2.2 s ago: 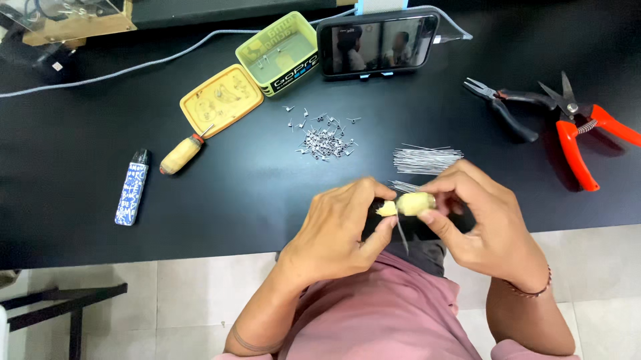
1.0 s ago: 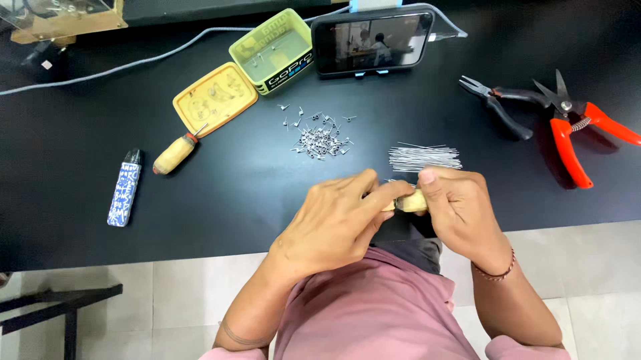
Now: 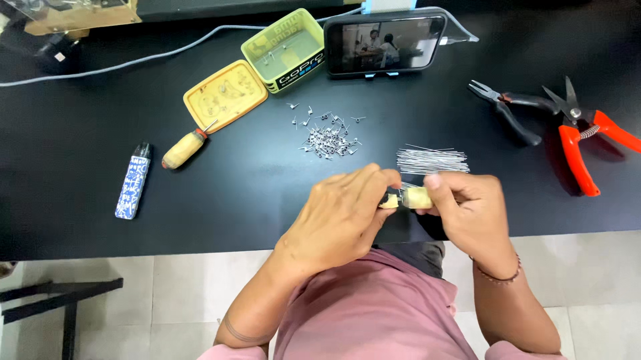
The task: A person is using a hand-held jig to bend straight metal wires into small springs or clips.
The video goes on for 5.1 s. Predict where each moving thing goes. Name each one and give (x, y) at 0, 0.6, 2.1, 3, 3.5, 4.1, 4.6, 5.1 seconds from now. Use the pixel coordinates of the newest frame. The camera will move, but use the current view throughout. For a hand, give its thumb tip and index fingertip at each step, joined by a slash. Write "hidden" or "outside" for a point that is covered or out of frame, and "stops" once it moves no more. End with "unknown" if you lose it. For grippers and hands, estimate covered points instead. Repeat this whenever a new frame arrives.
black-handled jig with yellow tip: (388, 201) (321, 162) (381, 220) (384, 203) (395, 209) (399, 209) (395, 204) (397, 202)
thin metal wire: hidden hidden (394, 223) (400, 198) (403, 185) hidden hidden hidden
left hand: (388, 205)/(393, 187) (317, 172)/(316, 151) (385, 229)/(398, 213) (391, 215)/(397, 199) (395, 220)/(397, 198) (391, 212)/(413, 192) (389, 210)/(413, 189) (391, 205)/(414, 186)
right hand: (428, 178)/(429, 206) (438, 199)/(438, 193) (429, 214)/(407, 221) (428, 209)/(428, 186) (429, 191)/(437, 213) (438, 179)/(432, 215) (435, 176)/(429, 213) (433, 177)/(419, 198)

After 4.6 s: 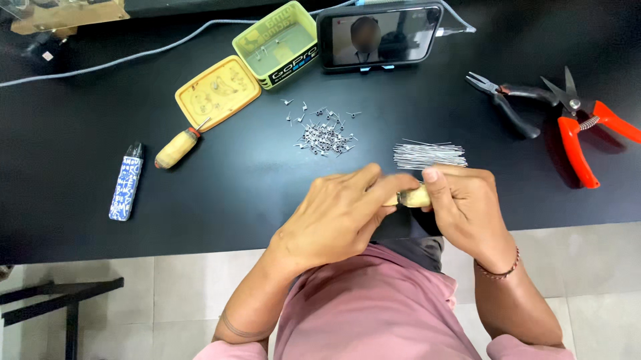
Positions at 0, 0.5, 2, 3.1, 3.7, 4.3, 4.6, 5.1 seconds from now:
black-handled jig with yellow tip: (391, 201) (393, 199) (335, 194) (386, 241) (367, 203) (382, 203) (387, 206) (385, 200)
wooden-handled winding tool: (416, 196) (417, 193) (474, 206) hidden (420, 195) (410, 200) (419, 203) (416, 196)
thin metal wire: hidden hidden (412, 190) (403, 242) (393, 207) (397, 224) (398, 231) (399, 223)
left hand: (385, 207)/(409, 185) (387, 201)/(410, 182) (348, 201)/(340, 181) (384, 249)/(394, 230) (375, 213)/(380, 200) (388, 212)/(393, 199) (392, 217)/(392, 199) (390, 207)/(394, 190)
right hand: (431, 171)/(426, 209) (429, 173)/(415, 194) (445, 196)/(439, 196) (431, 212)/(408, 227) (436, 215)/(414, 206) (422, 203)/(421, 197) (419, 206)/(428, 200) (420, 204)/(425, 194)

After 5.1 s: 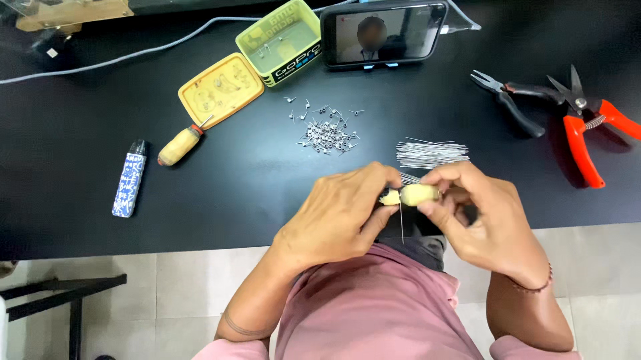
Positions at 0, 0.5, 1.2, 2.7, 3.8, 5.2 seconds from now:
black-handled jig with yellow tip: (389, 198) (387, 191) (386, 192) (391, 194) (346, 195) (381, 206)
thin metal wire: (402, 221) (398, 207) (399, 190) (402, 191) hidden hidden
thin metal wire: hidden hidden hidden hidden (423, 178) (406, 221)
left hand: (393, 205)/(397, 188) (388, 199)/(394, 182) (397, 205)/(393, 170) (386, 195)/(390, 186) (361, 202)/(347, 182) (384, 213)/(395, 201)
right hand: (423, 203)/(429, 193) (417, 196)/(425, 185) (418, 192)/(420, 188) (430, 169)/(433, 204) (445, 184)/(442, 187) (420, 226)/(404, 212)

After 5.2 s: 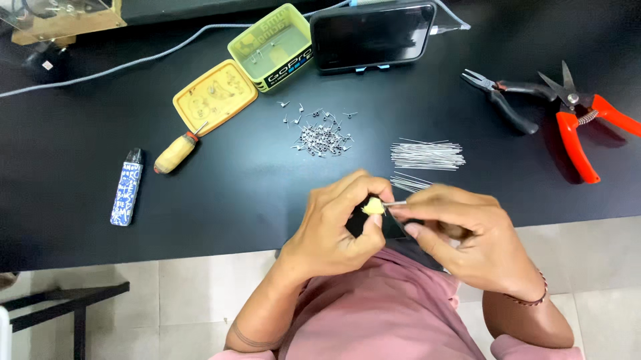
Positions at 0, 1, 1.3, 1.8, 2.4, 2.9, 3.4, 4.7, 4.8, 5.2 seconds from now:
black-handled jig with yellow tip: (372, 208) (382, 204) (392, 207) (387, 203) (379, 200) (376, 199) (375, 197) (335, 192) (333, 193) (341, 210)
wooden-handled winding tool: hidden (413, 198) (416, 200) (409, 197) (407, 194) (405, 192) (410, 189) (456, 210) (459, 211) (471, 218)
thin metal wire: (397, 222) (397, 234) (395, 227) (392, 216) (388, 204) (385, 201) (390, 192) hidden hidden hidden
left hand: (375, 215)/(386, 203) (387, 214)/(388, 195) (390, 211)/(407, 191) (383, 207)/(404, 186) (381, 204)/(387, 188) (375, 203)/(382, 187) (375, 204)/(372, 188) (349, 201)/(333, 181) (348, 201)/(332, 181) (354, 219)/(346, 196)
right hand: (412, 226)/(396, 213) (414, 205)/(420, 192) (428, 190)/(409, 195) (419, 185)/(407, 194) (410, 206)/(415, 186) (409, 203)/(416, 185) (414, 193)/(413, 178) (429, 200)/(430, 196) (423, 207)/(424, 202) (428, 207)/(424, 198)

